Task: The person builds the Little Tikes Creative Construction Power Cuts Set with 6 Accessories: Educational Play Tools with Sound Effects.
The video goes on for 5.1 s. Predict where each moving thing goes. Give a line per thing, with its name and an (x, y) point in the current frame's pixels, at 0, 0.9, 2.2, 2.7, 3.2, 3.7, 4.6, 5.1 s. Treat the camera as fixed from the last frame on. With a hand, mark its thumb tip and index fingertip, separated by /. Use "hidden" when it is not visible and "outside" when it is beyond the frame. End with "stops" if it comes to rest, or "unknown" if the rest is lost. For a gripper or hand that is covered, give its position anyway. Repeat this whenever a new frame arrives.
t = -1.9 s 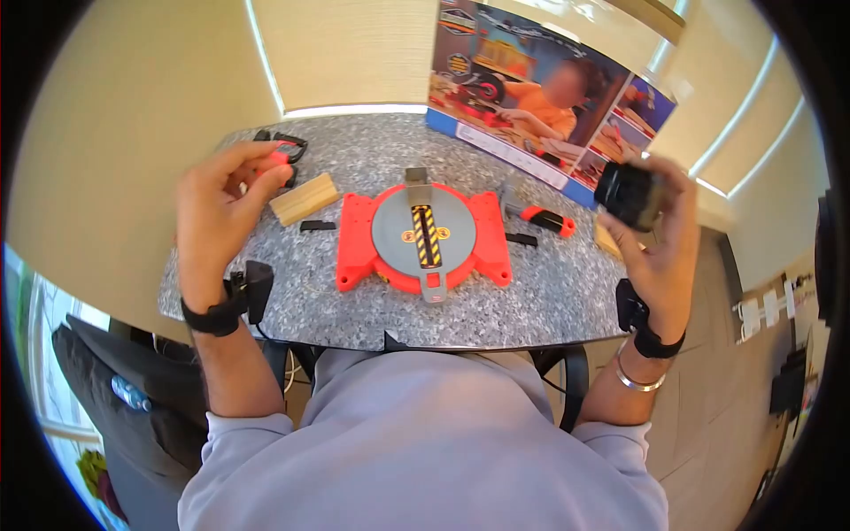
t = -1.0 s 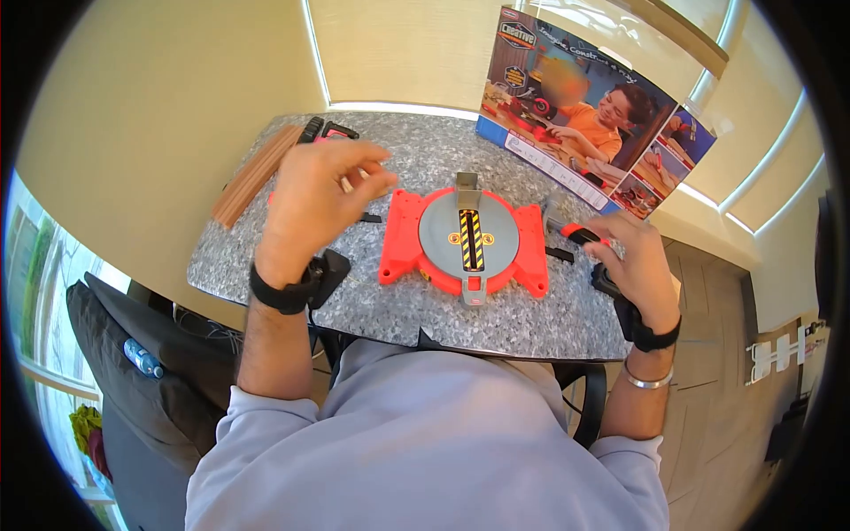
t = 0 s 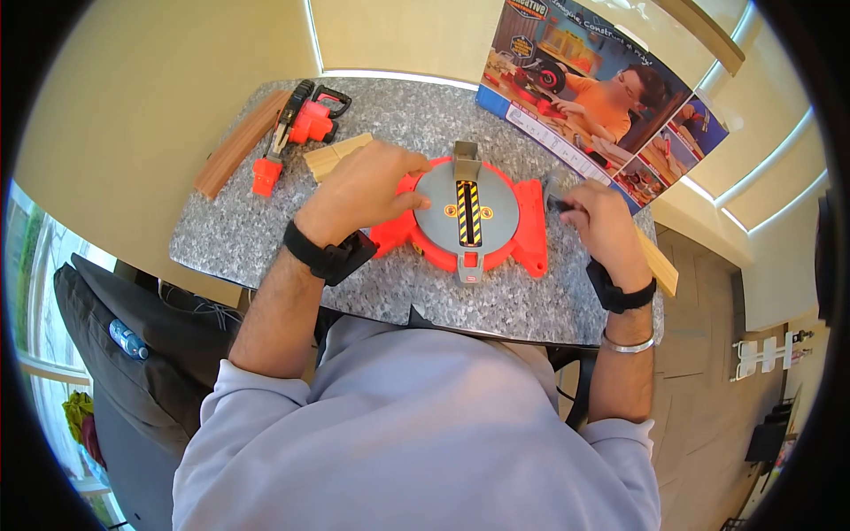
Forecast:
small black plastic fence piece: (562, 204) (512, 198) (516, 201) (517, 202) (518, 202) (514, 200) (484, 165) (484, 165)
small black plastic fence piece: hidden hidden (360, 184) (428, 177) (448, 189) (438, 192) (440, 254) (440, 254)
left hand: (421, 198)/(424, 167) (410, 213)/(424, 178) (342, 185)/(351, 166) (393, 173)/(406, 157) (404, 173)/(419, 164) (403, 176)/(415, 172) (413, 195)/(411, 180) (434, 258)/(420, 223)
right hand: (570, 218)/(570, 201) (539, 196)/(523, 187) (528, 206)/(526, 197) (527, 210)/(526, 197) (529, 209)/(525, 195) (516, 222)/(523, 198) (470, 292)/(484, 241) (527, 235)/(505, 219)

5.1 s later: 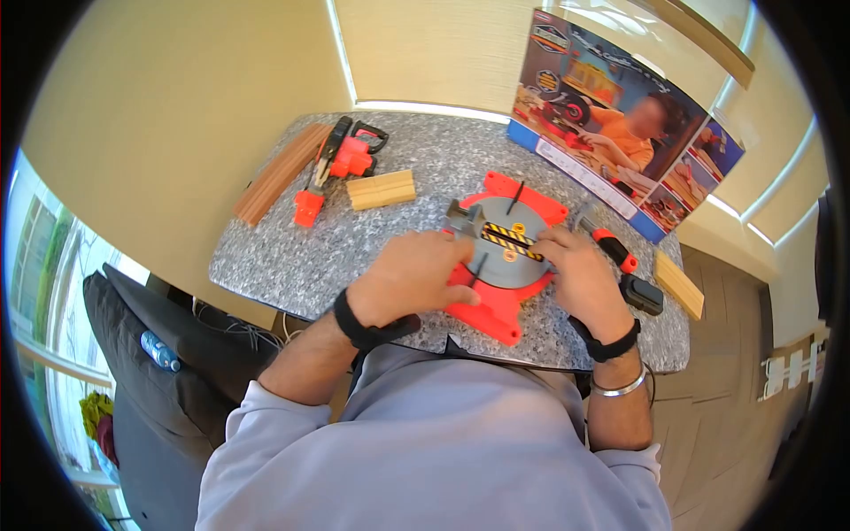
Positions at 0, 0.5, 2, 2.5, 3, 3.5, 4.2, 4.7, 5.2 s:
red toy saw base with gray turntable: (503, 243) (523, 254) stops
toy miter saw head with black blade guard: (340, 158) (345, 152) (562, 164) (536, 168) (547, 182) (542, 191) (539, 207) stops
left hand: (469, 289)/(456, 256) (354, 156)/(328, 127) (514, 205)/(494, 144) (499, 218)/(494, 195) (520, 227)/(514, 206) (522, 227)/(516, 212) (531, 236)/(513, 220) (529, 230)/(517, 211) (523, 230)/(517, 196)
right hand: (556, 267)/(535, 252) (587, 255)/(582, 235) (564, 194)/(612, 96) (534, 199)/(562, 103) (550, 209)/(575, 121) (551, 220)/(560, 142) (558, 225)/(568, 155) (553, 219)/(563, 144) (557, 221)/(560, 144)

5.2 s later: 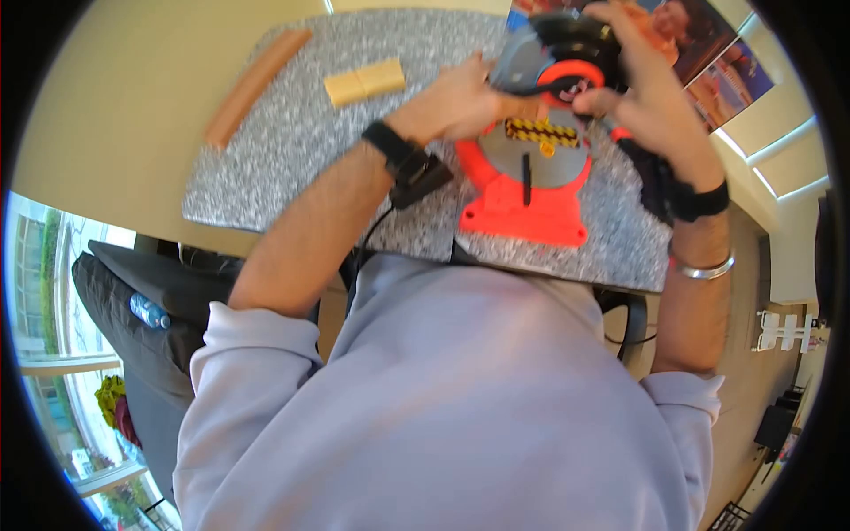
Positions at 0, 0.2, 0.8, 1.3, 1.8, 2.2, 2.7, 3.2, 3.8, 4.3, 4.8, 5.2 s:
red toy saw base with gray turntable: (534, 143) (534, 143) (534, 143) (535, 143) (518, 118) (518, 118) (525, 116) (517, 113) (539, 103) (559, 100) stops
toy miter saw head with black blade guard: (562, 66) (562, 74) (582, 73) (550, 36) stops
yellow toy wood block with nail holes: (364, 82) (364, 82) (364, 82) (364, 82) (364, 82) (364, 82) (364, 82) (364, 82) (369, 80) (351, 23) outside (440, 25)
toy hammer with gray head and red handle: (619, 134) (619, 134) (619, 134) (619, 134) (619, 134) (619, 134) (619, 134) (619, 134) (619, 134) (623, 146) (683, 107) (686, 140)
gray plastic toy nail: hidden hidden hidden hidden hidden hidden hidden hidden hidden hidden outside (488, 56)
left hand: (533, 113)/(523, 78) (538, 118)/(519, 82) (532, 127)/(510, 83) (503, 244)/(472, 193) (461, 164)/(435, 121) (467, 175)/(435, 124) (464, 178)/(433, 120) (426, 175)/(422, 96) (374, 96)/(363, 56) (361, 54)/(344, 1) (418, 32)/outside (459, 67)/outside
right hand: (576, 101)/(576, 15) (580, 113)/(584, 36) (591, 109)/(623, 20) (574, 177)/(579, 120) (525, 168)/(566, 138) (520, 161)/(555, 149) (543, 141)/(575, 132) (536, 157)/(567, 136) (538, 157)/(567, 148) (632, 168)/(641, 147) (702, 140)/(709, 114) (691, 176)/(711, 94)

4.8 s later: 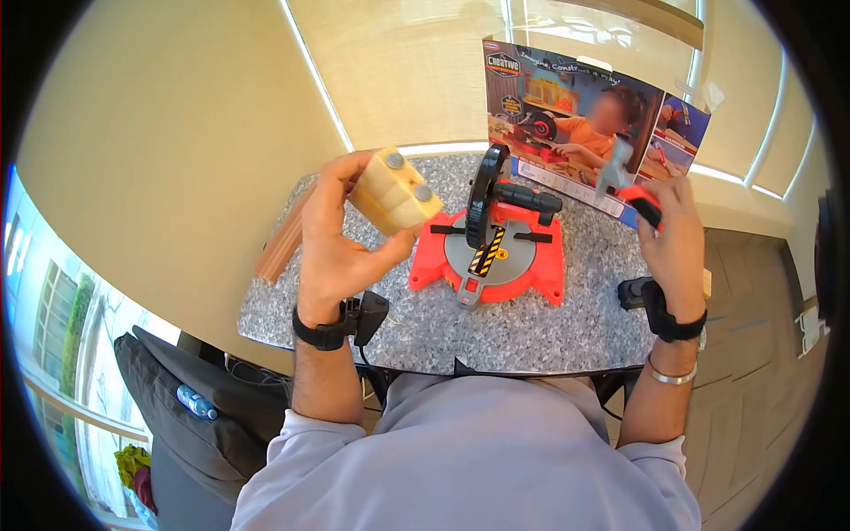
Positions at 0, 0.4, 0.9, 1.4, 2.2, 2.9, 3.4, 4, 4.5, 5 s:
yellow toy wood block with nail holes: (389, 194) (409, 226) (442, 274) (435, 276) (446, 289) (446, 279) (443, 269) (447, 257) (443, 251) (369, 287)
toy hammer with gray head and red handle: (632, 192) (597, 241) (532, 302) (526, 287) (532, 301) (531, 282) (527, 276) (537, 266) (531, 259) (423, 287)
gray plastic toy nail: (394, 161) (424, 201) (478, 260) (463, 256) (474, 273) (471, 253) (472, 239) (477, 215) (475, 206) (388, 263)
gray plastic toy nail: (422, 192) (440, 240) (467, 293) hidden hidden hidden hidden hidden hidden hidden
left hand: (404, 221)/(370, 152) (427, 247)/(420, 182) (425, 281)/(449, 238) (433, 281)/(453, 240) (435, 291)/(457, 256) (454, 284)/(452, 251) (459, 277)/(443, 246) (471, 260)/(439, 239) (461, 253)/(436, 230) (380, 295)/(362, 273)
right hand: (646, 218)/(646, 192) (567, 283)/(591, 208) (575, 295)/(545, 267) (575, 280)/(539, 247) (541, 341)/(553, 262) (540, 317)/(554, 243) (537, 308)/(556, 238) (547, 290)/(568, 228) (539, 286)/(564, 225) (447, 302)/(443, 270)

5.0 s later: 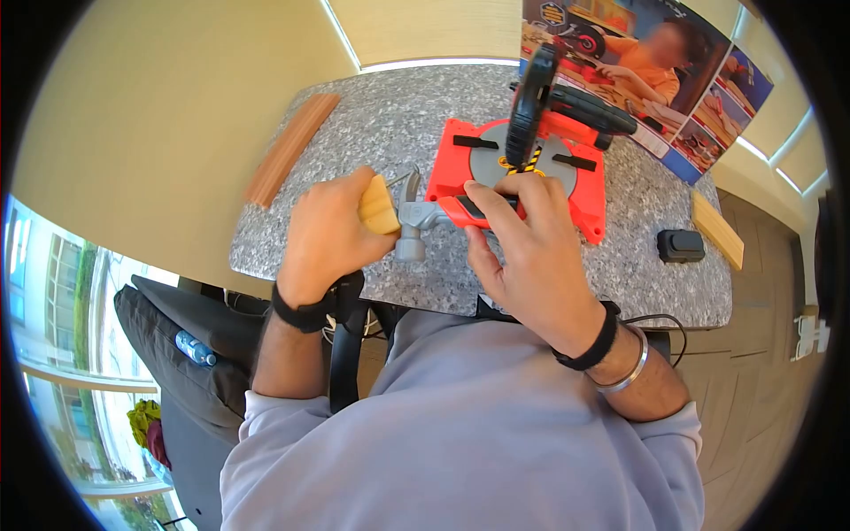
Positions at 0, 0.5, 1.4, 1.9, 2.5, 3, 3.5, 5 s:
yellow toy wood block with nail holes: (377, 207) (383, 202) (397, 215) (375, 163) (427, 161) (436, 184) (454, 190) (448, 199)
toy hammer with gray head and red handle: (452, 210) (443, 212) (494, 211) (537, 160) (599, 195) (571, 215) (593, 219) (576, 231)
gray plastic toy nail: hidden hidden hidden (390, 164) (471, 177) (464, 205) (482, 209) (474, 219)
left hand: (391, 217)/(369, 190) (394, 220)/(369, 180) (413, 238)/(407, 173) (406, 185)/(384, 114) (442, 171)/(440, 93) (434, 188)/(445, 130) (441, 191)/(448, 142) (434, 203)/(442, 155)
right hand: (477, 229)/(475, 188) (456, 226)/(459, 195) (518, 227)/(521, 185) (552, 205)/(574, 139) (634, 228)/(608, 153) (570, 268)/(582, 186) (600, 283)/(600, 183) (573, 292)/(583, 195)

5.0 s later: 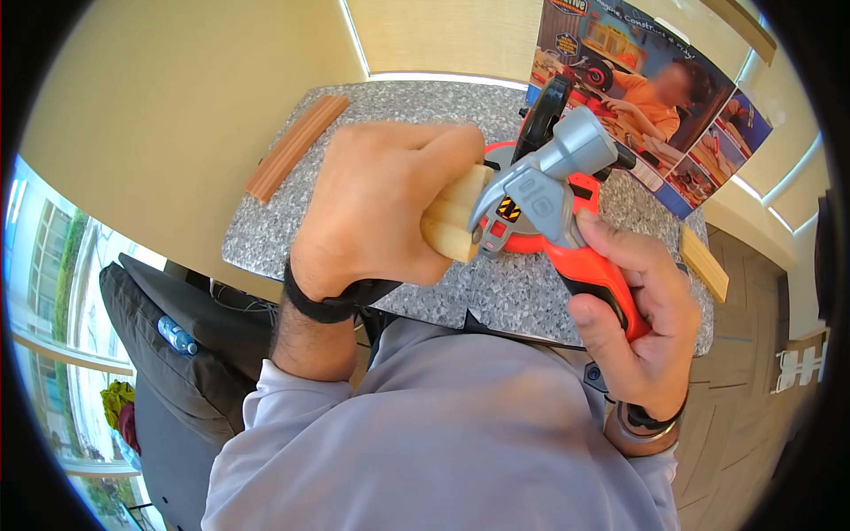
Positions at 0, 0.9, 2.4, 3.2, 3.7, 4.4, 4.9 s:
yellow toy wood block with nail holes: (454, 215) (482, 260) (404, 160) (411, 114) (446, 201) (525, 234) (459, 180)
toy hammer with gray head and red handle: (574, 256) (591, 275) (481, 229) (540, 198) (606, 209) (612, 248) (624, 236)
gray plastic toy nail: (477, 236) (510, 272) hidden hidden hidden hidden hidden
left hand: (440, 217)/(455, 173) (454, 255)/(499, 216) (437, 182)/(444, 170) (434, 144)/(422, 101) (480, 323)/(490, 119) (519, 258)/(562, 215) (477, 172)/(471, 118)
right hand: (566, 312)/(583, 223) (605, 315)/(598, 245) (485, 254)/(480, 209) (532, 233)/(549, 162) (553, 243)/(556, 194) (543, 266)/(574, 214) (627, 278)/(650, 199)

